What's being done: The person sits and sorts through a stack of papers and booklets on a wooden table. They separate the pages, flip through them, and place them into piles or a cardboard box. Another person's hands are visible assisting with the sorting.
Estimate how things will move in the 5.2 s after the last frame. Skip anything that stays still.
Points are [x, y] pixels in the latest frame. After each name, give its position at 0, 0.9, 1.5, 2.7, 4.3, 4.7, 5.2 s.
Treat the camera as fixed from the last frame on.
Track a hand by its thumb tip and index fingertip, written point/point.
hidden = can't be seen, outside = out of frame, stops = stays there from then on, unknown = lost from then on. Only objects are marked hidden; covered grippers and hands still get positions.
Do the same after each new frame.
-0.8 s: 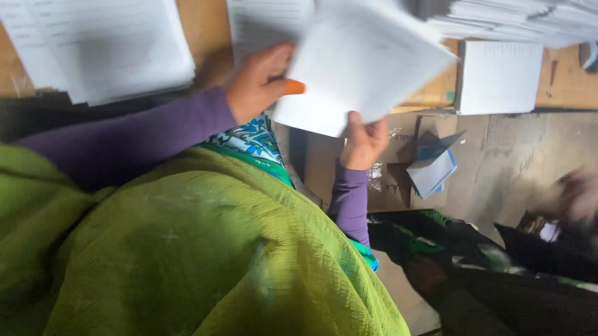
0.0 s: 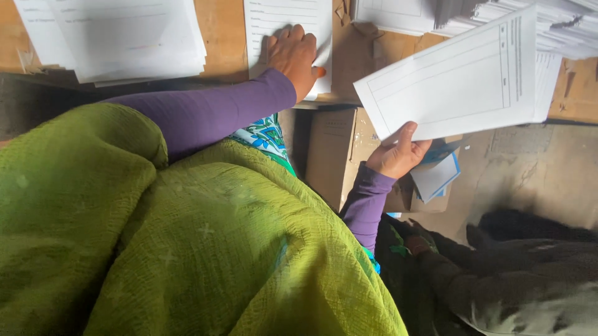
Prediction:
bundle of white printed forms: [453, 79] [284, 40] [281, 32] outside [274, 57] [347, 4] outside
white booklet with blue printed page: [288, 39] [207, 40] [216, 37] hidden hidden hidden hidden
left hand: [322, 70]/[307, 59] [196, 55]/[201, 48] [208, 63]/[209, 52] [60, 2]/outside [203, 45]/[200, 37] [279, 30]/outside [276, 42]/outside
right hand: [412, 125]/[431, 120] [316, 65]/[319, 45] [310, 59]/[313, 39] [158, 22]/outside [298, 80]/[331, 40] [334, 50]/[426, 28] [315, 44]/[379, 1]

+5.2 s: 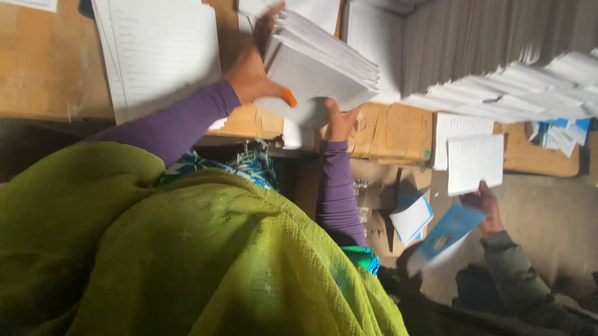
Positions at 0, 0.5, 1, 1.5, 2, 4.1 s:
bundle of white printed forms: [318, 70] [311, 61] [315, 71] [310, 72] [317, 80] [165, 72]
left hand: [300, 100]/[282, 19] [292, 101]/[269, 31] [295, 109]/[285, 45] [293, 103]/[282, 42] [299, 101]/[288, 56] [115, 61]/[121, 69]
right hand: [325, 102]/[369, 75] [311, 100]/[330, 90] [309, 104]/[345, 91] [303, 101]/[342, 85] [312, 114]/[315, 107] [279, 119]/[283, 99]

